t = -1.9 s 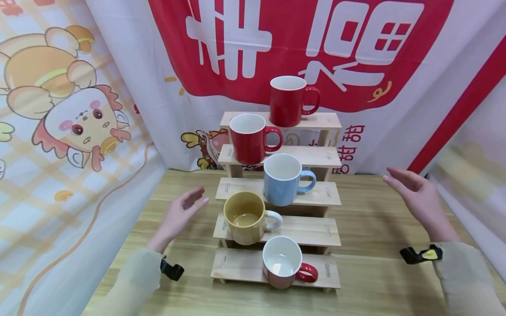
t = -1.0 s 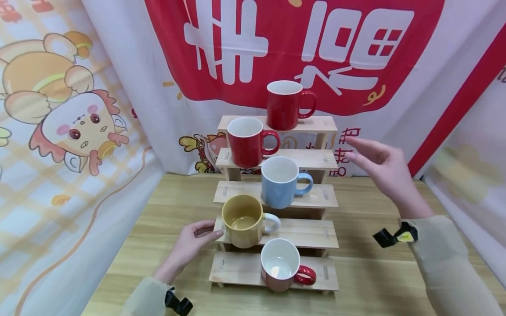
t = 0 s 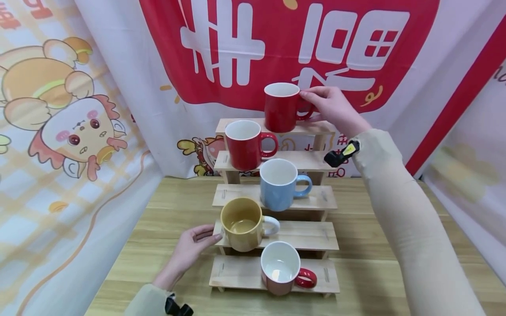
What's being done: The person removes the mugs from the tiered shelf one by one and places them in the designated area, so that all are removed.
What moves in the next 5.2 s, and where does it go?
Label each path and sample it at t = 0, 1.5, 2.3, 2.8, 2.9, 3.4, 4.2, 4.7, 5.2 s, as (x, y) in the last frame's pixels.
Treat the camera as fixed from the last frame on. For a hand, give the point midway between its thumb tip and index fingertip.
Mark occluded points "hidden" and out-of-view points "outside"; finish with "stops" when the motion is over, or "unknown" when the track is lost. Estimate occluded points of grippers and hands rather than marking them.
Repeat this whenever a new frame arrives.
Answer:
red mug: (281, 107) (370, 104) (391, 139) (367, 157) (364, 159) (351, 178) (346, 181) (346, 184) (344, 185)
right hand: (295, 96) (394, 95) (413, 137) (384, 156) (379, 160) (363, 176) (353, 182) (350, 190) (357, 177)

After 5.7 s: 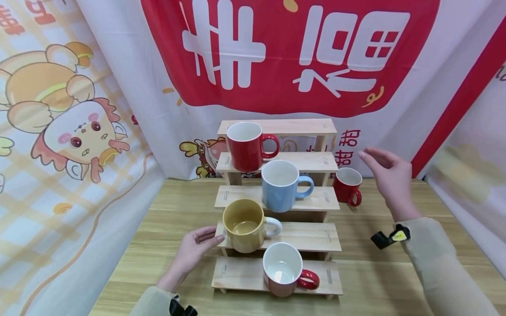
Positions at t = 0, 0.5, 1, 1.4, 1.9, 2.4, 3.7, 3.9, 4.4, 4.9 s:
red mug: (245, 147) (245, 147) (245, 147) (245, 147) (246, 147) (246, 146) (248, 137) (254, 131) (285, 121) (325, 122)
right hand: (360, 149) (327, 135) (290, 134) (275, 134) (261, 136) (259, 139) (264, 129) (272, 123) (304, 115) (346, 117)

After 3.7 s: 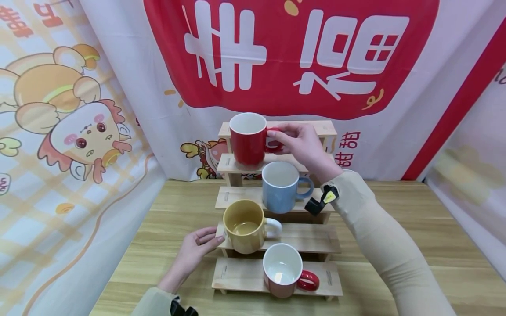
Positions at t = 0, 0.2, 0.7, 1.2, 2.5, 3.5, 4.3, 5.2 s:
red mug: (249, 139) (255, 132) (286, 123) (325, 124) (390, 154) (386, 170) (375, 184) (374, 187)
right hand: (265, 131) (272, 125) (304, 117) (346, 119) (410, 155) (396, 171) (382, 184) (381, 191)

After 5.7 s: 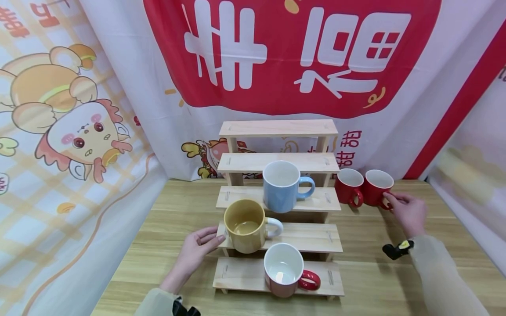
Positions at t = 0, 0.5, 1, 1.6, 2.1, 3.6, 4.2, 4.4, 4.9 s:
light blue mug: (281, 186) (281, 186) (281, 186) (281, 186) (281, 186) (281, 186) (288, 187) (293, 188) (313, 189)
right hand: (382, 194) (386, 185) (379, 161) (339, 162) (305, 183) (297, 181) (306, 184) (312, 186) (331, 188)

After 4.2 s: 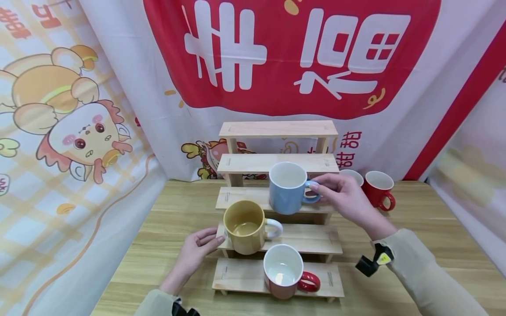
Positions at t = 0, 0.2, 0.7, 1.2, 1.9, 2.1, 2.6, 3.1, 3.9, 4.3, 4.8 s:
light blue mug: (288, 188) (293, 189) (312, 190) (333, 190) (366, 186) (377, 185) (396, 187) (410, 193) (421, 194) (423, 182) (411, 186)
right hand: (306, 185) (311, 187) (331, 188) (354, 191) (387, 192) (397, 191) (415, 195) (426, 201) (438, 201) (434, 188) (420, 192)

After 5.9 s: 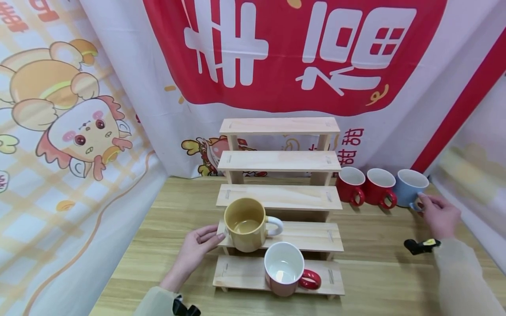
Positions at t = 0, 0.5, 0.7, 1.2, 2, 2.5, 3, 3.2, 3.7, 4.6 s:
right hand: (414, 195) (416, 198) (417, 197) (422, 183) (385, 162) (335, 177) (291, 208) (281, 216) (269, 221) (267, 224)

